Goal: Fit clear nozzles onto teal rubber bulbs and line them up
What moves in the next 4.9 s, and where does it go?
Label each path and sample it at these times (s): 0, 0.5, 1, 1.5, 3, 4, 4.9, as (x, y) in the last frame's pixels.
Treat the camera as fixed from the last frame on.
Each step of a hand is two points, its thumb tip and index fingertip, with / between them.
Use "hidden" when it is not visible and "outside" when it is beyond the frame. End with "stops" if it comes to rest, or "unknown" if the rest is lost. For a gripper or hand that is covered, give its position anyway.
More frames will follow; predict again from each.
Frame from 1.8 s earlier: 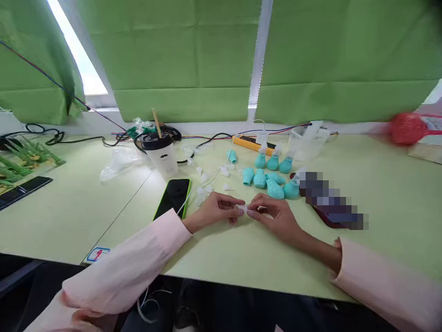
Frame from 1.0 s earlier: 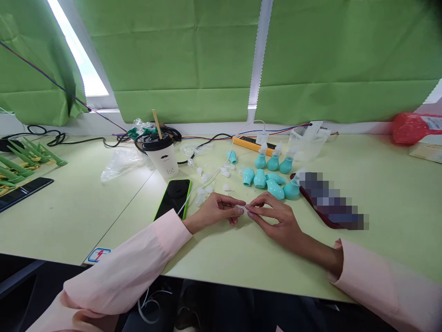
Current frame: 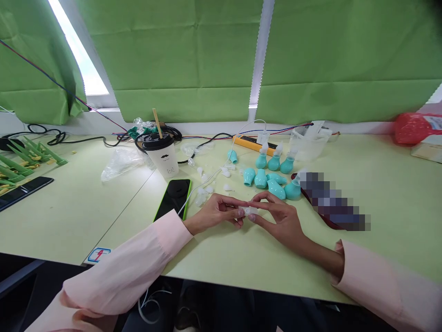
teal rubber bulb: (276, 190) (276, 190) (276, 190) (276, 190) (275, 191) (258, 203) (263, 210)
clear plastic nozzle: (249, 211) (248, 210) (248, 210) (247, 213) (235, 196) (232, 194) (239, 203)
left hand: (246, 214)/(253, 205) (246, 216)/(251, 205) (246, 218)/(249, 204) (246, 221)/(248, 207) (232, 191)/(239, 192) (236, 194)/(237, 195) (241, 206)/(243, 203)
right hand: (251, 216)/(247, 203) (250, 217)/(245, 205) (249, 218)/(244, 205) (250, 219)/(243, 209) (270, 202)/(260, 190) (256, 209)/(252, 205) (268, 218)/(258, 208)

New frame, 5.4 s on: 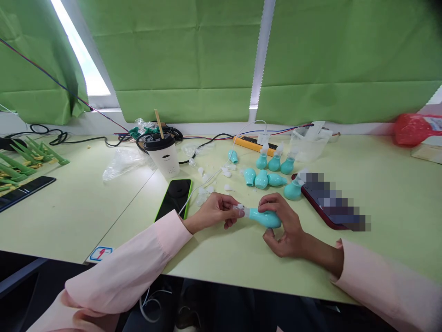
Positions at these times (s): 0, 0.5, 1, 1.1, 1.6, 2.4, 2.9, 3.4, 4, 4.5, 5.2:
teal rubber bulb: (267, 219) (263, 218) (264, 217) (262, 216) (261, 219) (264, 214) (260, 218) (270, 212) (265, 220) (265, 221) (249, 175)
clear plastic nozzle: (242, 210) (243, 210) (242, 213) (241, 213) (242, 220) (242, 211) (248, 209) (253, 204) (247, 210) (248, 217) (239, 162)
white nozzle tip: (229, 187) (229, 187) (229, 187) (229, 187) (229, 187) hidden hidden (234, 196) (237, 207) (239, 213) (233, 151)
left hand: (247, 214)/(244, 213) (248, 215)/(246, 212) (247, 221)/(248, 213) (247, 222)/(248, 213) (246, 230)/(250, 220) (237, 215)/(245, 199) (221, 195)/(235, 189) (239, 203)/(239, 193) (242, 213)/(239, 203) (241, 221)/(239, 214) (240, 158)/(234, 144)
right hand: (269, 228)/(259, 212) (254, 219)/(253, 209) (248, 221)/(248, 207) (247, 223)/(247, 210) (250, 235)/(247, 221) (249, 220)/(252, 211) (249, 216)/(251, 210) (254, 211)/(253, 205) (254, 218)/(248, 207) (250, 223)/(243, 213) (254, 210)/(260, 188)

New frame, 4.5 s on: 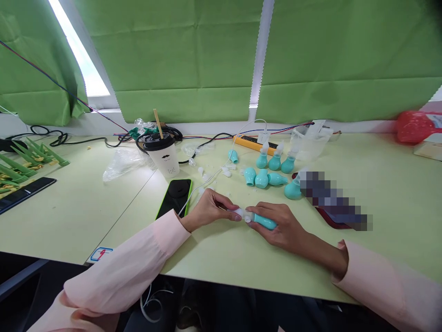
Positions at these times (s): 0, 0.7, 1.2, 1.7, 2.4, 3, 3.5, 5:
teal rubber bulb: (265, 221) (248, 175) (246, 158) stops
clear plastic nozzle: (248, 217) (238, 161) (247, 148) stops
clear plastic nozzle: (227, 172) (227, 172) (227, 172) (227, 172) (250, 179) (251, 205) (251, 208) (251, 209)
white nozzle tip: (239, 213) (232, 151) (248, 142) stops
left hand: (241, 221)/(239, 214) (240, 158)/(234, 143) (250, 146)/(250, 141) (237, 152)/(238, 153) (255, 184)/(252, 178) (230, 191)/(232, 188) (250, 207)/(249, 205) (250, 215)/(253, 204)
right hand: (251, 223)/(244, 213) (255, 210)/(260, 188) (251, 217)/(250, 203) (251, 218)/(249, 204) (255, 210)/(259, 192) (252, 208)/(253, 202) (252, 213)/(253, 206) (252, 217)/(250, 201)

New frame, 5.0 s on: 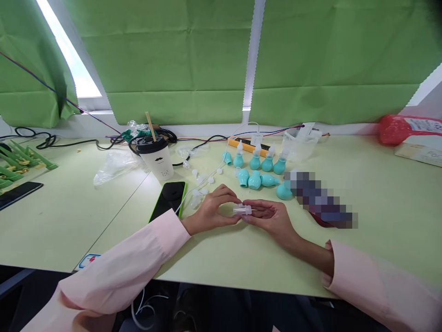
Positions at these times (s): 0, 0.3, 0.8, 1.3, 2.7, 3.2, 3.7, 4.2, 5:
teal rubber bulb: (254, 181) (254, 181) (254, 181) (254, 181) (254, 194) (260, 205) (258, 209) (260, 212) (257, 214)
clear plastic nozzle: (243, 210) (241, 215) (239, 208) (239, 203) (235, 202) (237, 199) (237, 202) (239, 207) (238, 212)
left hand: (242, 217)/(245, 206) (242, 218)/(247, 211) (239, 216)/(244, 207) (238, 206)/(242, 201) (236, 209)/(241, 199) (238, 204)/(239, 202) (238, 205)/(238, 204) (244, 213)/(244, 209) (242, 219)/(247, 213)
right hand: (244, 219)/(243, 203) (242, 219)/(247, 211) (244, 215)/(244, 208) (246, 211)/(243, 195) (255, 205)/(252, 188) (262, 215)/(262, 200) (261, 220)/(256, 207) (250, 215)/(249, 206) (246, 224)/(245, 208)

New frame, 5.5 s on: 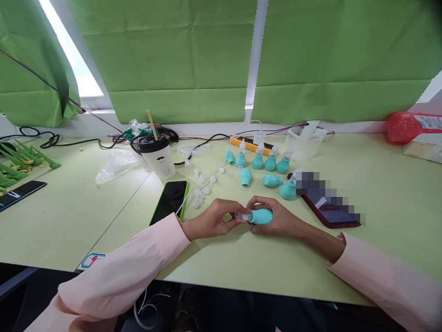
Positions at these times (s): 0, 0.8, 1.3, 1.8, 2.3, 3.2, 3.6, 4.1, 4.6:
teal rubber bulb: (261, 217) (261, 217) (271, 225) (270, 225) (268, 224) (271, 221) (270, 226) (269, 228) (270, 223)
clear plastic nozzle: (244, 217) (244, 219) (258, 213) (257, 212) (255, 212) (250, 212) (250, 217) stops
white nozzle tip: hidden hidden hidden hidden hidden (239, 204) (238, 211) stops
left hand: (247, 223)/(251, 221) (245, 222)/(255, 222) (214, 190)/(218, 185) (213, 191)/(212, 189) (228, 198)/(225, 196) (240, 212)/(236, 200) (240, 220)/(241, 209) (242, 227)/(241, 218) (244, 225)/(244, 214)
right hand: (253, 232)/(250, 215) (253, 235)/(250, 217) (260, 225)/(260, 219) (258, 223)/(259, 218) (256, 223)/(256, 217) (258, 223)/(256, 212) (259, 226)/(254, 213) (256, 229)/(250, 217) (254, 228)/(251, 215)

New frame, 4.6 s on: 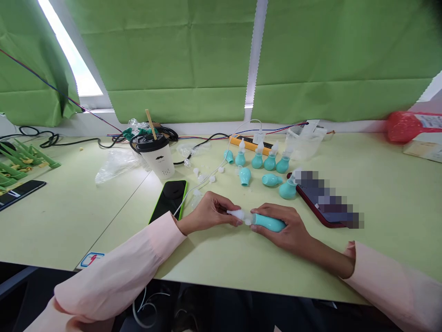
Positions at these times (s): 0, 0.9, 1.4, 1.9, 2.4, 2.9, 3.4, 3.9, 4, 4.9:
teal rubber bulb: (269, 222) (268, 223) (261, 225) (263, 230) (261, 221) (251, 153) (259, 163) (260, 168) stops
clear plastic nozzle: (249, 218) (248, 219) (248, 217) (250, 221) (250, 207) (256, 186) (260, 170) (263, 157) stops
white nozzle tip: (237, 214) (236, 216) (238, 209) (241, 213) (242, 197) (252, 137) (261, 144) (265, 152) stops
left hand: (243, 225)/(243, 214) (244, 225)/(246, 223) (244, 222)/(246, 206) (246, 223)/(251, 214) (248, 208)/(251, 199) (256, 142)/(252, 140) (266, 150)/(263, 145) (263, 163)/(264, 154) (259, 156)/(260, 148) (215, 193)/(219, 188)
right hand: (253, 228)/(250, 215) (249, 231)/(256, 221) (245, 238)/(246, 221) (245, 240)/(255, 237) (248, 236)/(248, 223) (247, 235)/(244, 224) (248, 234)/(244, 224) (248, 233)/(244, 225) (248, 233)/(244, 225) (249, 230)/(247, 229)

